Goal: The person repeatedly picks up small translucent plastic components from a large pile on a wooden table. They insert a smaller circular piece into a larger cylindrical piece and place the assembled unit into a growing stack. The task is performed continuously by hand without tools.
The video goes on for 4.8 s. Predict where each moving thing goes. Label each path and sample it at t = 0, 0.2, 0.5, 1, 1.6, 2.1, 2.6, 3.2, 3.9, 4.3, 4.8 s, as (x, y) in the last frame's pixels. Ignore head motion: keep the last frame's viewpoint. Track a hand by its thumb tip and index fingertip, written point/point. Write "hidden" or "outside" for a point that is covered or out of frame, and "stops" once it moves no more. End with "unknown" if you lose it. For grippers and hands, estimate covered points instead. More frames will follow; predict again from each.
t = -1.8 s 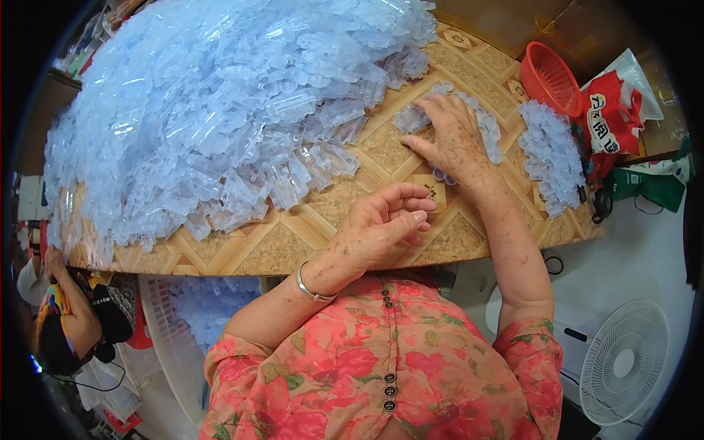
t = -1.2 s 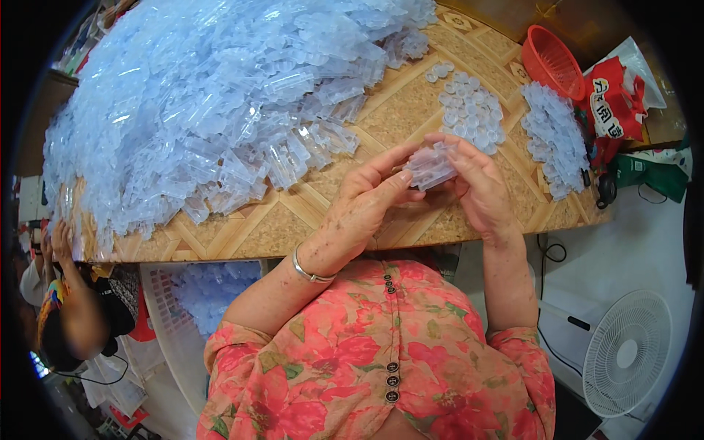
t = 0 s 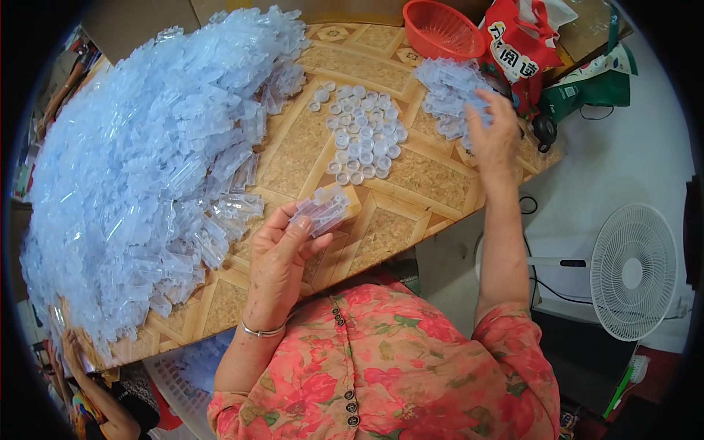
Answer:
translucent plastic shell half: (322, 210) (329, 215) (318, 210) (315, 198) (317, 200) (336, 204) (336, 205) (341, 207) (335, 207) (345, 203) (352, 198)
translucent plastic shell half: hidden (499, 108) (502, 109) (394, 179) (383, 183) (343, 201) (342, 202) (346, 206) (338, 208) (348, 204) (355, 199)
left hand: (306, 217)/(313, 201) (310, 215)/(314, 205) (303, 208)/(316, 196) (294, 197)/(315, 179) (295, 200)/(316, 176) (318, 210)/(333, 179) (319, 211)/(329, 175) (323, 213)/(334, 179) (342, 228)/(326, 177) (330, 224)/(331, 177) (344, 230)/(341, 174)
right hand: (466, 110)/(474, 96) (491, 106)/(500, 96) (487, 107)/(495, 98) (408, 221)/(396, 190) (386, 220)/(385, 153) (345, 232)/(344, 169) (342, 234)/(345, 171) (343, 233)/(342, 172) (331, 233)/(347, 176) (336, 237)/(354, 174) (346, 228)/(370, 165)

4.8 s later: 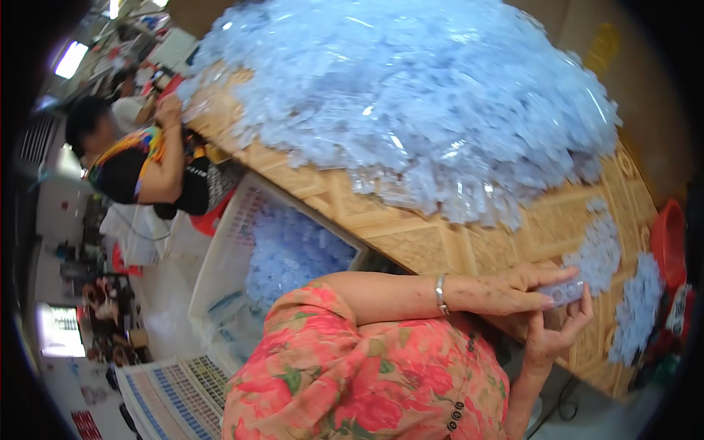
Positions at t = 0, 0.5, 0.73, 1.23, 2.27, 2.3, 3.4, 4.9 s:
translucent plastic shell half: (562, 293) (568, 296) (567, 297) (564, 295) (546, 287) (544, 296) (535, 288) (534, 287)
translucent plastic shell half: (563, 295) (570, 298) (569, 299) (566, 297) (547, 289) (544, 298) (535, 291) (534, 290)
left hand: (550, 308)/(573, 272) (554, 315)/(578, 275) (555, 303)/(580, 277) (550, 315)/(576, 277) (532, 291)/(544, 274) (530, 292)/(543, 276) (519, 293)/(540, 272) (519, 291)/(535, 272)
right hand: (536, 302)/(583, 285) (542, 305)/(586, 287) (543, 303)/(589, 287) (543, 299)/(584, 284) (537, 301)/(551, 286) (535, 300)/(550, 284) (555, 314)/(565, 311) (558, 309)/(569, 300)

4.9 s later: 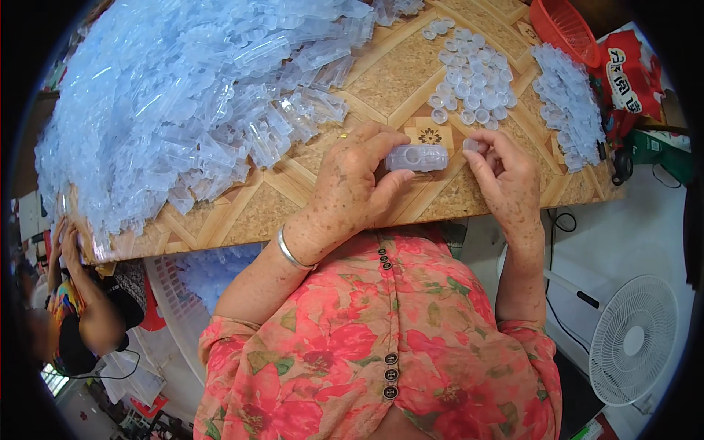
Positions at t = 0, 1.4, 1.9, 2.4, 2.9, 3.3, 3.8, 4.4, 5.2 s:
translucent plastic shell half: hidden hidden hidden hidden (325, 106) (335, 107) (374, 143) (416, 158) (420, 132)
left hand: (401, 173)/(404, 142) (408, 160)/(416, 141) (405, 161)/(415, 149) (406, 162)/(418, 154) (238, 279)/(235, 260) (317, 135)/(329, 109) (345, 146)/(367, 137) (381, 172)/(408, 145) (412, 132)/(427, 107)
right hand: (466, 159)/(472, 141) (425, 156)/(426, 142) (407, 158)/(417, 159) (425, 150)/(426, 145) (432, 156)/(425, 144) (442, 154)/(434, 147) (440, 158)/(433, 145) (433, 161)/(438, 138) (457, 84)/(461, 66)

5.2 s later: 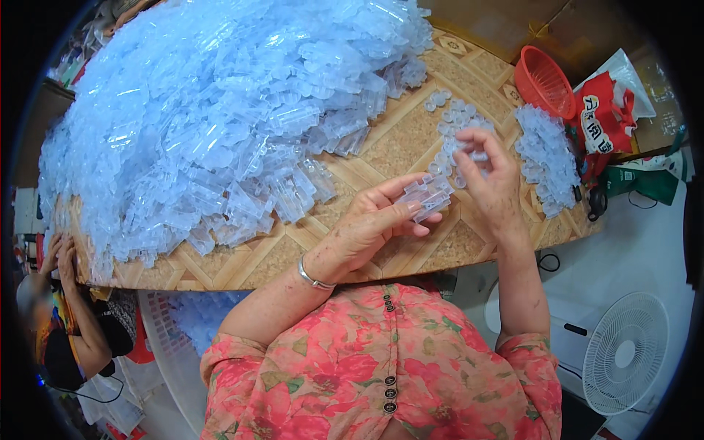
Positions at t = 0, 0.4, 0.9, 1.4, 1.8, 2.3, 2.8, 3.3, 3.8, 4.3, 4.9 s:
translucent plastic shell half: (425, 197) (412, 175) (396, 164) (393, 167) (398, 174) (419, 189) (422, 191) (424, 193) (422, 199) (427, 211) (423, 213)
translucent plastic shell half: hidden (419, 76) (450, 191) (443, 202) (447, 214) (426, 195) (427, 193) (427, 194) (425, 200) (428, 213) (425, 215)
left hand: (420, 199)/(430, 176) (380, 161)/(410, 150) (371, 159)/(394, 141) (376, 164)/(392, 144) (387, 173)/(399, 149) (405, 190)/(418, 160) (408, 192)/(421, 161) (413, 195)/(428, 164) (422, 220)/(428, 168) (416, 223)/(426, 195) (414, 228)/(416, 204)
right hand: (456, 156)/(459, 139) (411, 86)/(422, 65) (465, 212)/(444, 172) (437, 223)/(465, 188) (436, 227)/(453, 198) (422, 220)/(439, 178) (410, 220)/(438, 161) (408, 218)/(435, 158) (411, 218)/(438, 166) (438, 225)/(442, 199) (440, 218)/(443, 198)

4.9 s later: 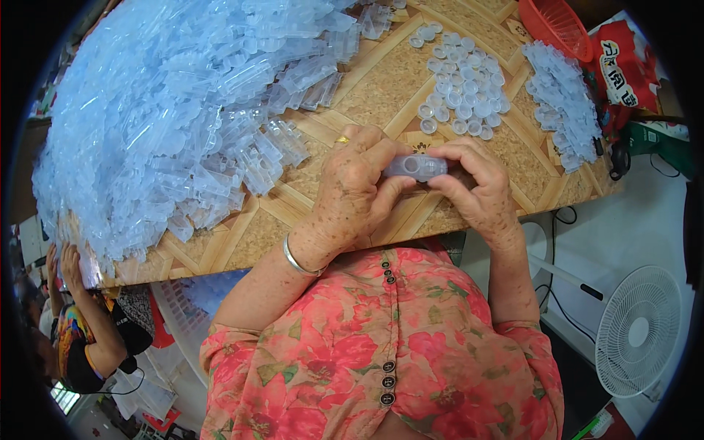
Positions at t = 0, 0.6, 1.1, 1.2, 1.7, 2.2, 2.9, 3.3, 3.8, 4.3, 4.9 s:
small round translucent cap: (429, 125) (458, 155) (482, 163) (486, 159) (433, 166) hidden hidden hidden hidden hidden hidden
left hand: (405, 184)/(403, 157) (410, 186)/(410, 153) (407, 186)/(409, 148) (407, 186)/(408, 148) (399, 181)/(402, 145) (398, 180)/(400, 154) (403, 175)/(405, 145) (409, 178)/(412, 146) (410, 176)/(414, 141) (423, 167)/(430, 146) (423, 175)/(426, 163)
right hand: (435, 171)/(437, 148) (464, 160)/(464, 158) (486, 159)/(487, 166) (494, 157)/(495, 163) (423, 185)/(422, 145) (418, 185)/(424, 145) (441, 173)/(449, 150) (419, 171)/(424, 150) (429, 166)/(436, 127) (423, 159)/(421, 151) (419, 166)/(419, 158)

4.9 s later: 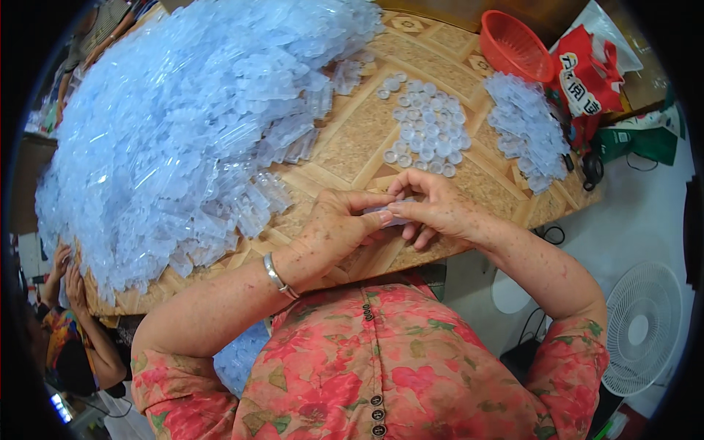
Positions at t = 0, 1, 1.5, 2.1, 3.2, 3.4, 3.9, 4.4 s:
translucent plastic shell half: hidden hidden hidden (377, 156) (385, 200) (386, 199) (388, 202) (381, 197)
left hand: (391, 213)/(395, 203) (220, 345)/(208, 329) (345, 114)/(344, 97) (361, 179)/(368, 166) (371, 219)/(362, 187) (374, 220)/(364, 185) (374, 220)/(370, 183) (369, 214)/(361, 185)
right hand: (387, 206)/(389, 198) (413, 200)/(405, 188) (417, 199)/(412, 193) (416, 208)/(411, 202) (400, 217)/(402, 185) (406, 209)/(410, 181) (438, 183)/(440, 163) (428, 179)/(430, 154)

